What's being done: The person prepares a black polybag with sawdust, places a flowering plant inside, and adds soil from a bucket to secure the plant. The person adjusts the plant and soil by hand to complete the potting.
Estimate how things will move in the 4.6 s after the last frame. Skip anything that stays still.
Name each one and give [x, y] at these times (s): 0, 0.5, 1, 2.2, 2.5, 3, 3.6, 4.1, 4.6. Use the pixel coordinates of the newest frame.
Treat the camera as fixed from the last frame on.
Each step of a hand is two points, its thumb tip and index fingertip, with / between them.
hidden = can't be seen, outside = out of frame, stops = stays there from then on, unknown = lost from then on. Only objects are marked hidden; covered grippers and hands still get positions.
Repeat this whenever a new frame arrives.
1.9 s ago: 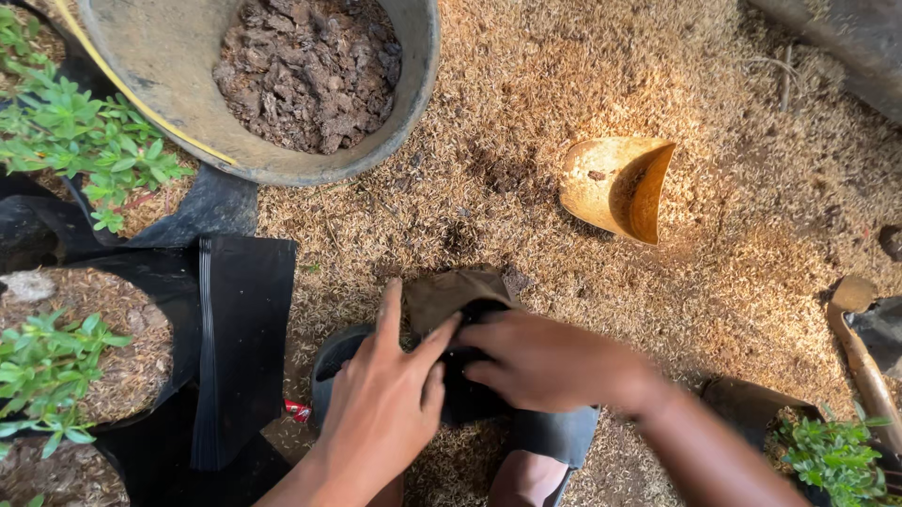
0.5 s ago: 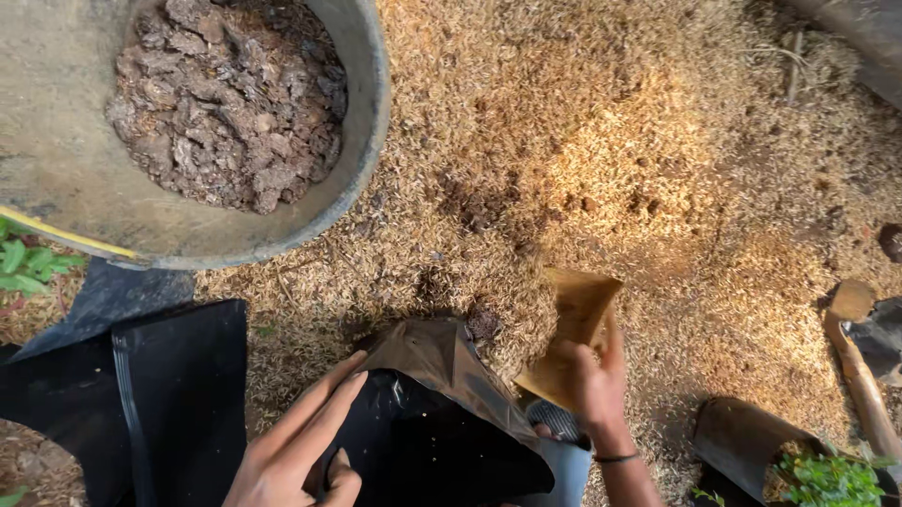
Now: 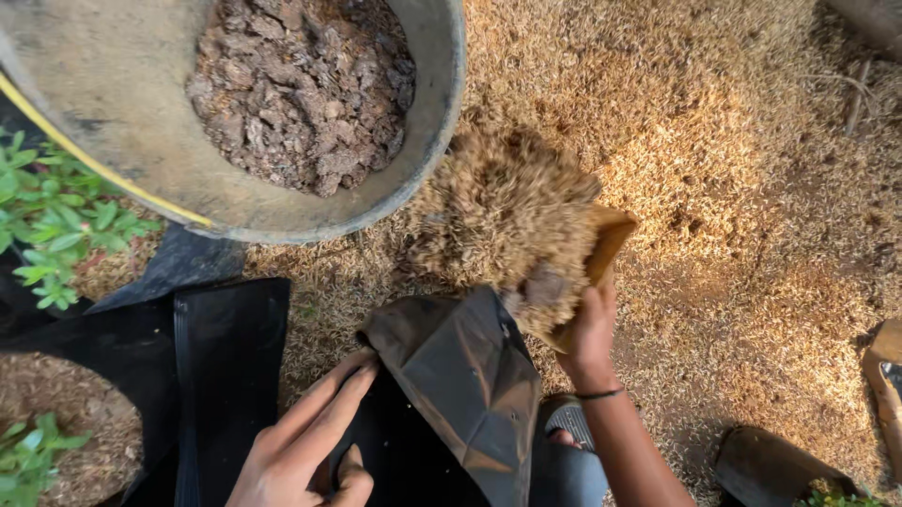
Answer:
large black polybag: [444, 401] [508, 451] [454, 500] [454, 346] [458, 363] [483, 412] [456, 461] [490, 413] [488, 483]
tan plastic scoop: [585, 275] [781, 368] [564, 410] [756, 100] [674, 144] [695, 311] [559, 373] [671, 262] [671, 262]
left hand: [343, 459]/[370, 371] [424, 469]/[464, 363] [426, 467]/[434, 355] [392, 378]/[396, 347] [389, 390]/[401, 358] [427, 440]/[443, 322] [431, 454]/[422, 396] [413, 467]/[449, 409] outside/[424, 417]
right hand: [580, 279]/[585, 244] [808, 423]/[805, 330] [549, 494]/[613, 349] [756, 121]/[793, 73] [676, 150]/[699, 105] [722, 391]/[709, 296] [568, 499]/[604, 360] [577, 403]/[674, 316] [572, 468]/[615, 362]

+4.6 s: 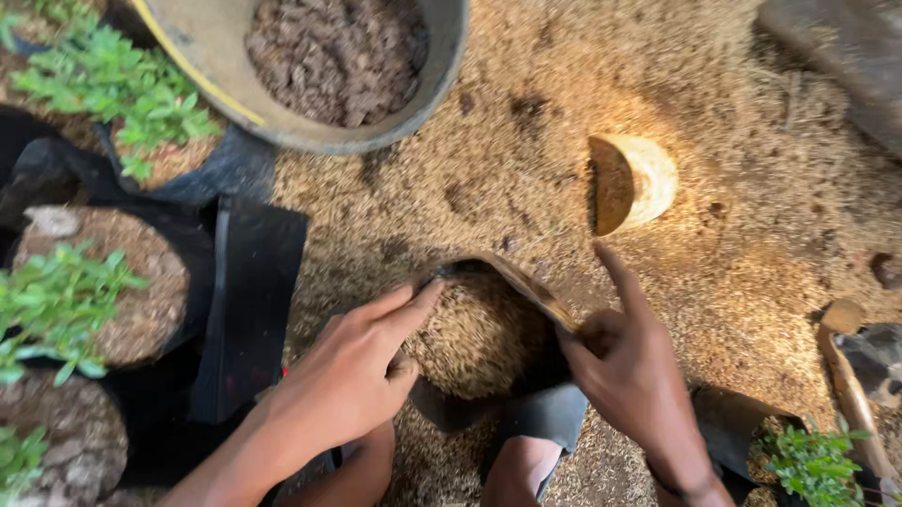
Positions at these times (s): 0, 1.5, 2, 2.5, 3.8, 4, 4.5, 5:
large black polybag: [486, 342] [488, 366] [493, 335] [480, 347] [487, 302] [493, 302] [486, 315] [490, 305]
left hand: [407, 361]/[437, 283] [411, 354]/[448, 296] [425, 334]/[465, 285] [410, 332]/[451, 282] [466, 444]/[450, 377] [487, 444]/[467, 376] [465, 279]/[461, 261] [457, 282]/[448, 283]
right hand: [558, 336]/[594, 248] [537, 384]/[561, 298] [545, 352]/[574, 278] [523, 358]/[537, 300] [543, 390]/[527, 384] [543, 389]/[526, 386] [500, 371]/[478, 321] [479, 376]/[476, 357]

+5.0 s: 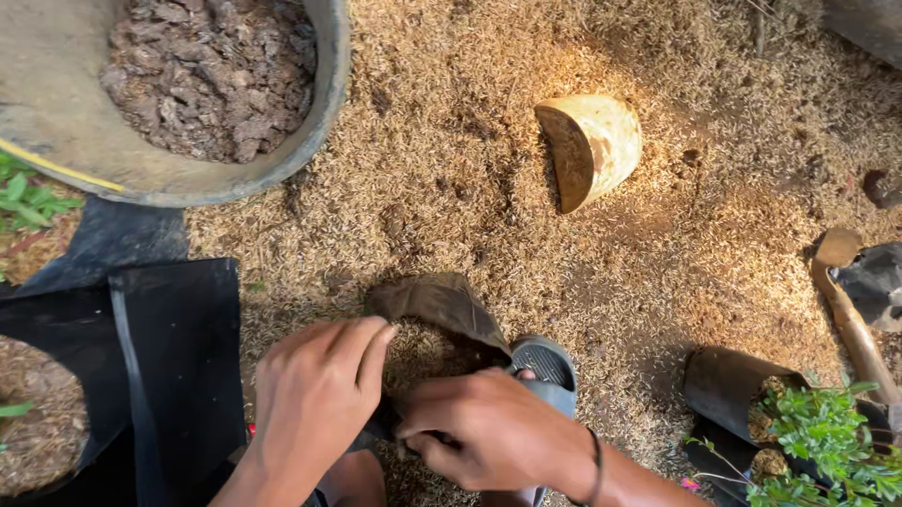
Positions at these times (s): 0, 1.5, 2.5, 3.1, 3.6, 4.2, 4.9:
large black polybag: [437, 345] [411, 390] [438, 351] [432, 343] [427, 334] [434, 335] [443, 345]
tan plastic scoop: [589, 149] [589, 149] [585, 138] [695, 117] [570, 159] [656, 168] [563, 209]
left hand: [389, 335]/[380, 336] [402, 471]/[410, 469] [357, 365]/[374, 325] [346, 350]/[336, 316] [344, 345]/[345, 303] [356, 365]/[358, 316] [452, 450]/[452, 424]
right hand: [439, 425]/[434, 401] [438, 423]/[434, 373] [581, 148]/[623, 106] [715, 135]/[780, 72] [579, 199]/[620, 126] [660, 193]/[693, 133] [601, 239]/[582, 210]

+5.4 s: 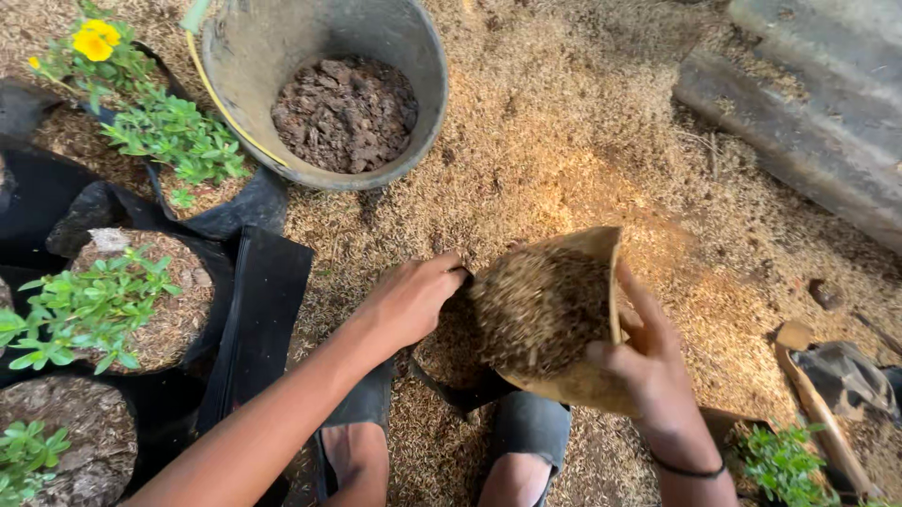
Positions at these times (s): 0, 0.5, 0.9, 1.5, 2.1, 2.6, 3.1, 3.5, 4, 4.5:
large black polybag: [454, 352] [478, 352] [481, 342] [474, 365] [480, 333] [489, 333] [487, 331] [483, 330] [487, 325] [473, 316]
tan plastic scoop: [564, 317] [636, 338] [565, 252] [549, 342] [707, 292] stops
left hand: [430, 298]/[454, 284] [415, 324]/[460, 295] [421, 331]/[439, 292] [419, 328]/[434, 265] [416, 345]/[440, 280] [416, 346]/[449, 274] [419, 341]/[450, 272] [421, 339]/[448, 272] [438, 330]/[453, 284] [418, 325]/[435, 301]
right hand: [590, 348]/[616, 263] [652, 324]/[678, 303] [567, 257]/[593, 224] [574, 366]/[609, 276] [460, 361]/[439, 319] [451, 367]/[440, 296] [450, 360]/[442, 298] [469, 346]/[449, 311] [651, 208]/[705, 160] [474, 337]/[469, 298]

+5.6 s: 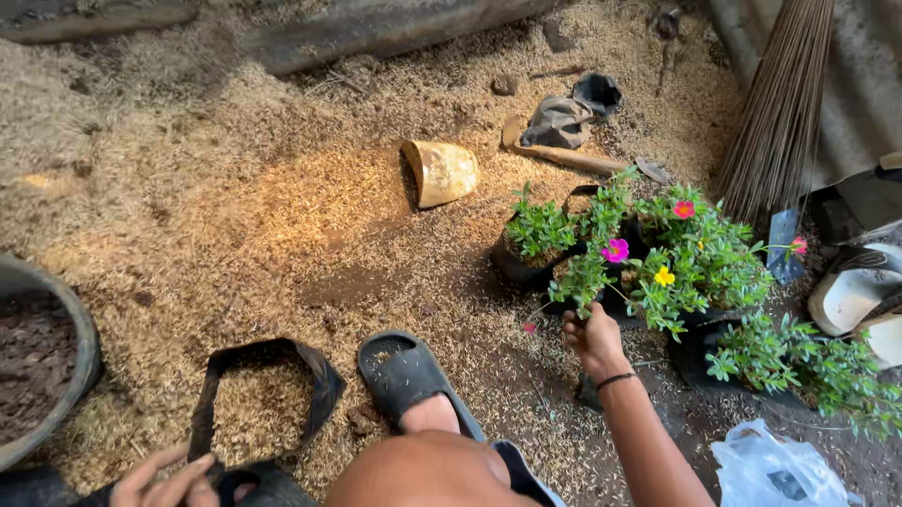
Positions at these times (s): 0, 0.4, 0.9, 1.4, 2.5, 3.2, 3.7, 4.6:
plant with magenta flowers: [585, 279] [564, 273] [249, 277] [196, 295] [150, 337] [200, 383] [123, 422] [121, 466]
small black nursery bag: [581, 307] [552, 325] [291, 349] [251, 361] [212, 420] [247, 461] [174, 472] [184, 497]
left hand: [205, 462]/[199, 447] [285, 452]/[295, 427] [261, 412]/[246, 303] [222, 394]/[177, 337] [232, 438]/[131, 383] [266, 460]/[205, 406] [169, 472]/[150, 380] [146, 461]/[219, 417]
right hand: [591, 300]/[577, 305] [586, 321]/[579, 338] [351, 309]/[379, 337] [244, 358]/[256, 337] [186, 408]/[206, 375] [224, 498]/[204, 395] [182, 449]/[175, 432] [150, 458]/[159, 476]

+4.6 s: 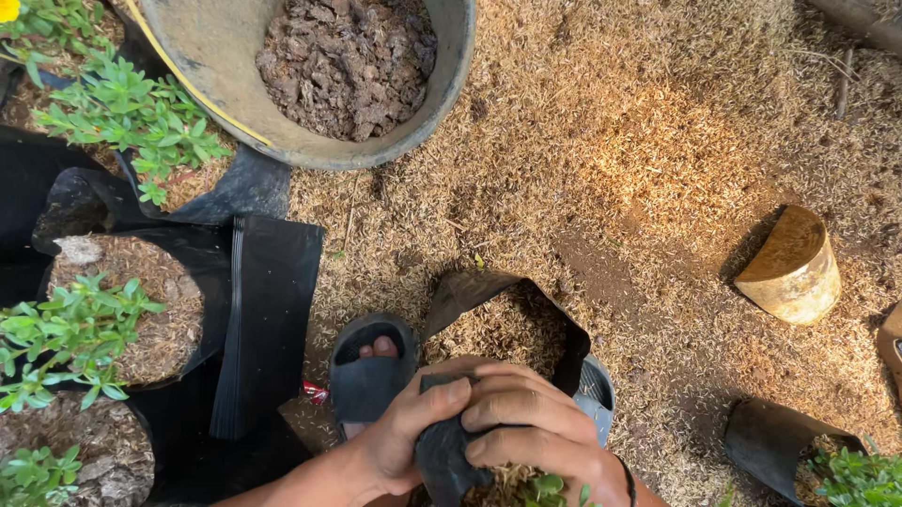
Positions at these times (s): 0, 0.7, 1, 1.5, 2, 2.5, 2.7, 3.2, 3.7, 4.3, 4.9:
large black polybag: [505, 335] [505, 335] [505, 335] [505, 335] [505, 335] [505, 335] [505, 335] [505, 335] [505, 335] [485, 354] [479, 365]
plant with magenta flowers: [528, 489] [579, 442] [627, 474] [756, 406] [754, 328] [722, 305] [713, 298] [694, 285] [699, 274] [674, 349] [622, 330]
small black nursery bag: [454, 448] [487, 408] [513, 401] [606, 345] [661, 287] [714, 279] [772, 255] outside outside stops
left hand: [454, 382]/[503, 378] [468, 345]/[501, 338] [504, 308]/[531, 325] [560, 317]/[570, 300] [663, 280]/[664, 256] [732, 301]/[764, 281] [762, 288]/[797, 265] [719, 59]/outside [649, 329]/[685, 220] [436, 337]/[467, 305] [487, 384]/[502, 271]
right hand: [535, 486]/[479, 445] [472, 462]/[499, 381] [501, 459]/[529, 400] [672, 413]/[695, 323] [790, 327]/[705, 244] [727, 303]/[657, 237] [701, 296]/[644, 235] [767, 309]/[715, 248] [751, 274]/[692, 234] [595, 403]/[628, 285] [571, 369]/[591, 265]

